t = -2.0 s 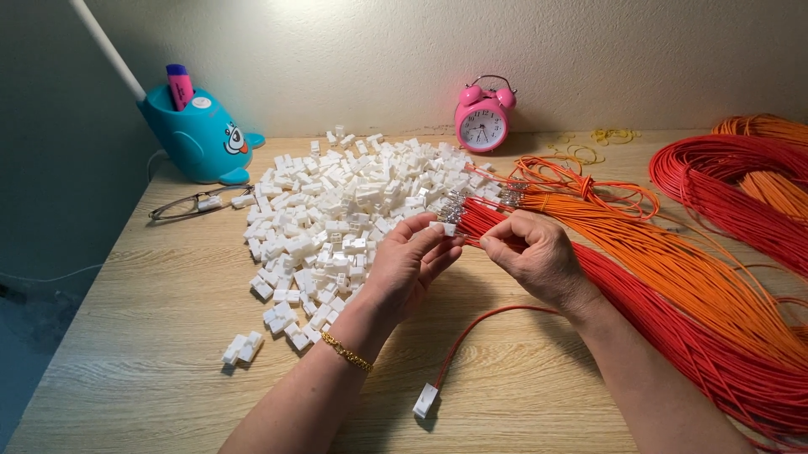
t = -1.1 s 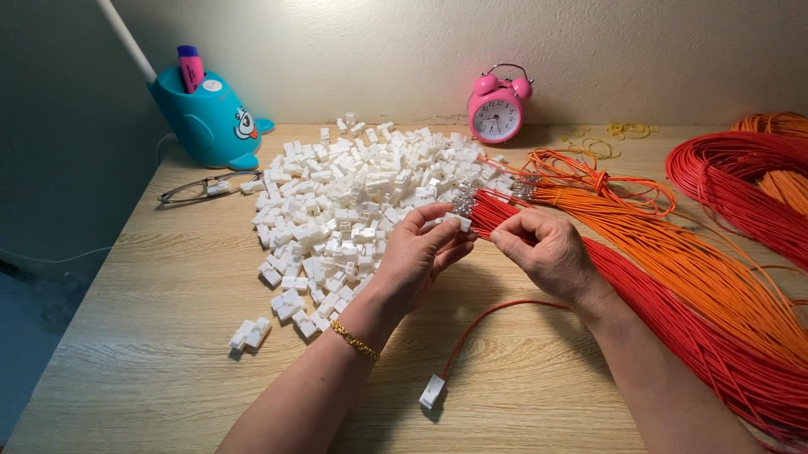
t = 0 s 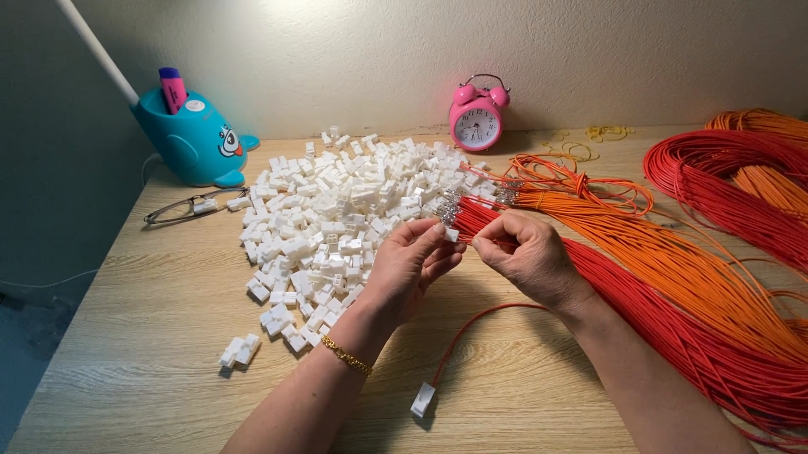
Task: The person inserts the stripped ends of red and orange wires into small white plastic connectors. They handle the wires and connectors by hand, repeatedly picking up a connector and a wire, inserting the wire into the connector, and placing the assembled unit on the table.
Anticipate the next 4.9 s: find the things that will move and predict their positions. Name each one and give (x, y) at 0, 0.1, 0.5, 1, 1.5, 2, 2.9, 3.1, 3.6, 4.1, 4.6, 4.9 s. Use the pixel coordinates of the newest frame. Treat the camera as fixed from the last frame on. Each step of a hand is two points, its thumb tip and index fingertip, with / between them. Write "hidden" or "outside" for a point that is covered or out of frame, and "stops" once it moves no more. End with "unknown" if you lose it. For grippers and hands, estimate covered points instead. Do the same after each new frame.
white plastic connector: (449, 235) (451, 236) (449, 232) (450, 232) (450, 232) (440, 228) (448, 232) (454, 236) (459, 238) (428, 348) stops
red wire: (466, 242) (466, 242) (466, 241) (465, 241) (466, 241) (469, 235) (470, 240) (470, 242) (474, 242) (477, 322) stops
left hand: (441, 223)/(440, 224) (441, 223)/(440, 223) (441, 221)/(440, 225) (444, 221)/(439, 225) (441, 221)/(437, 224) (432, 219)/(431, 220) (439, 223)/(438, 223) (444, 225)/(442, 225) (451, 228)/(448, 230) (422, 212)/(419, 206) (482, 274)/(483, 292) (475, 261)/(468, 277)
right hand: (476, 242)/(476, 236) (477, 240)/(475, 233) (476, 241)/(476, 235) (476, 241)/(475, 235) (474, 240)/(474, 234) (485, 240)/(485, 236) (481, 243)/(482, 242) (478, 242)/(478, 241) (477, 245)/(476, 243) (439, 324)/(425, 300) (337, 353)/(311, 322) (356, 368)/(330, 314)

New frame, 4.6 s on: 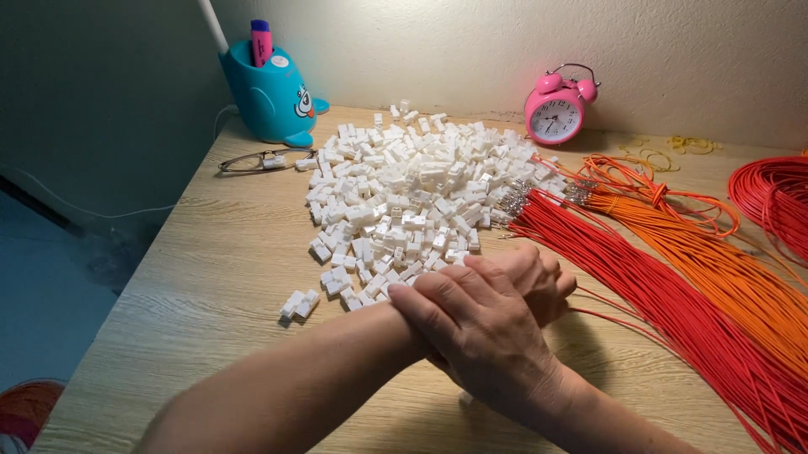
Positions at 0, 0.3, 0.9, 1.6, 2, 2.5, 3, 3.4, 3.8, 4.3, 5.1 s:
white plastic connector: (496, 334) (496, 334) (496, 334) (496, 334) (474, 277) (474, 282) (475, 287) (476, 296) (478, 306) hidden hidden
red wire: (606, 300) (606, 300) (606, 300) (606, 300) (606, 300) (606, 300) (606, 300) (559, 287) (552, 313) (566, 367) (566, 367)
pile of white plastic connectors: (409, 192) (409, 192) (409, 192) (409, 195) (418, 180) (415, 174) (415, 154) stops
red wire: hidden hidden hidden hidden hidden hidden hidden hidden hidden (549, 245) (526, 232)
left hand: (545, 271)/(541, 289) (542, 256)/(532, 271) (433, 255)/(438, 256) (429, 330)/(378, 238) (455, 268)/(405, 198) (443, 278)/(403, 201) (449, 237)/(404, 174) (486, 307)/(504, 255) (473, 281)/(470, 244) (526, 285)/(531, 273) (474, 206)/(475, 191)
right hand: (412, 323)/(393, 289) (427, 341)/(420, 284) (540, 313)/(539, 274) (512, 345)/(510, 308) (467, 289)/(485, 235) (437, 260)/(450, 224) (482, 209)/(467, 201) (544, 292)/(549, 279) (561, 318)/(566, 322) (563, 269)/(561, 265) (540, 245)/(548, 249)

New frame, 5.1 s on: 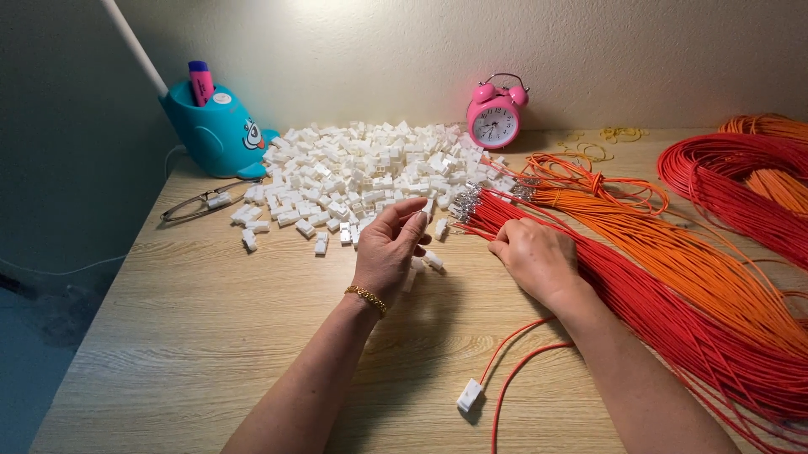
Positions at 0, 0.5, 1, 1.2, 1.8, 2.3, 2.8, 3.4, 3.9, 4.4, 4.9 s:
white plastic connector: (422, 218) (430, 224) (426, 224) (431, 231) (436, 228) (440, 229) (442, 230) (446, 236) (452, 240) (470, 249) (448, 231)
left hand: (424, 215)/(424, 200) (432, 228)/(430, 209) (435, 229)/(427, 211) (441, 230)/(434, 220) (440, 235)/(438, 213) (448, 241)/(440, 212) (442, 233)/(445, 213) (432, 228)/(450, 222) (439, 228)/(455, 226) (467, 243)/(471, 239) (433, 222)/(444, 224)
right hand: (494, 243)/(502, 246) (491, 247)/(496, 250) (500, 250)/(503, 252) (497, 257)/(500, 258) (491, 236)/(488, 235) (499, 225)/(496, 234) (500, 225)/(499, 236) (500, 233)/(501, 243) (497, 238)/(499, 252) (500, 226)/(502, 237) (501, 232)/(506, 241)

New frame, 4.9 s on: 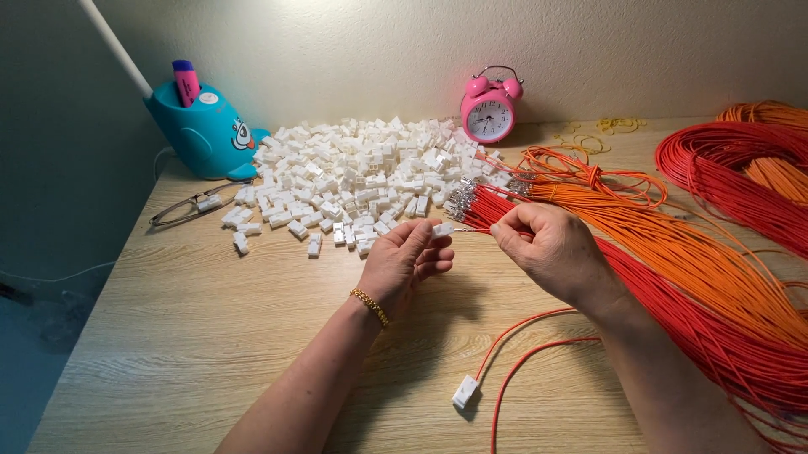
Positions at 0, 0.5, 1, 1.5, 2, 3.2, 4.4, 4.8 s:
red wire: (481, 230) (479, 233) (479, 238) (479, 239) (478, 238) (469, 242) stops
right hand: (496, 230)/(501, 240) (495, 233)/(501, 243) (489, 241)/(495, 248) (490, 242)/(493, 248) (490, 241)/(491, 245) (481, 245)/(480, 247) stops

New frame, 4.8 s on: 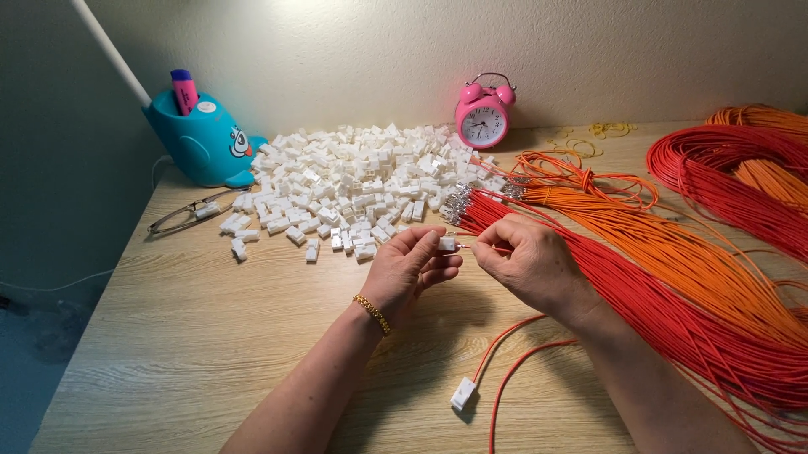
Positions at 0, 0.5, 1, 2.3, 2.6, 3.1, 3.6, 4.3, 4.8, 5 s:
white plastic connector: (447, 243) (445, 241) (446, 241) (459, 247) (432, 371) stops
red wire: (467, 247) (478, 244) (474, 244) (479, 250) (505, 338) stops
white plastic connector: hidden hidden hidden hidden hidden (426, 243) (428, 238) (430, 231) (439, 232) (437, 231)
left hand: (437, 231)/(445, 230) (431, 230)/(443, 229) (432, 231)/(445, 229) (438, 223)/(440, 216) (410, 224)/(414, 216) (427, 266)/(429, 258) (439, 254)/(438, 249) (430, 231)/(432, 216) (440, 242)/(441, 214) (438, 240)/(438, 214)
right hand: (479, 247)/(481, 250) (487, 244)/(487, 246) (486, 246)/(487, 250) (482, 256)/(485, 261) (493, 288)/(494, 299) (497, 250)/(502, 246) (493, 245)/(498, 243) (489, 232)/(487, 230) (484, 233)/(481, 234) (486, 231)/(484, 228)

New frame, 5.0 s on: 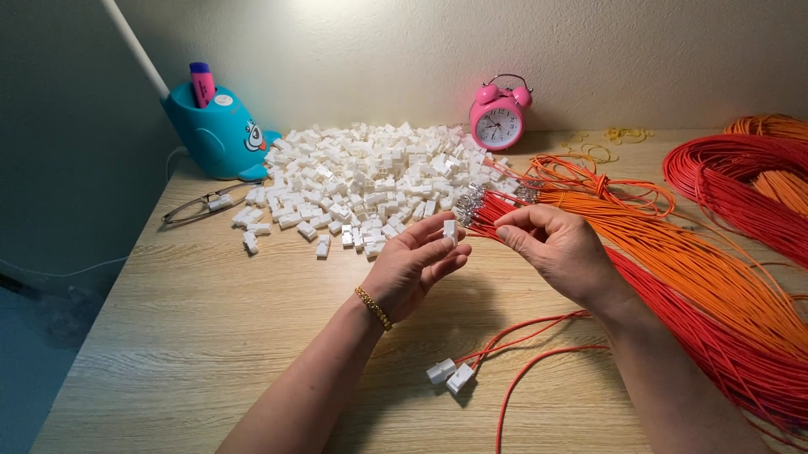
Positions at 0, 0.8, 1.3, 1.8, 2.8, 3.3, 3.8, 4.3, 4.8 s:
white plastic connector: (449, 231) (443, 235) (447, 237) (452, 234) (461, 242) (463, 245) stops
red wire: (487, 231) (483, 234) (487, 235) (488, 234) (484, 244) stops
left hand: (450, 240)/(450, 214) (439, 231)/(445, 214) (447, 240)/(451, 222) (445, 234)/(451, 224) (457, 240)/(460, 233) stops
right hand: (499, 233)/(497, 230) (497, 239)/(494, 234) (500, 238)/(499, 234) (504, 236)/(504, 232) (497, 244)/(496, 244) (495, 242)/(498, 242) (495, 244)/(495, 246) (493, 249)/(492, 251) (493, 251)/(490, 252)

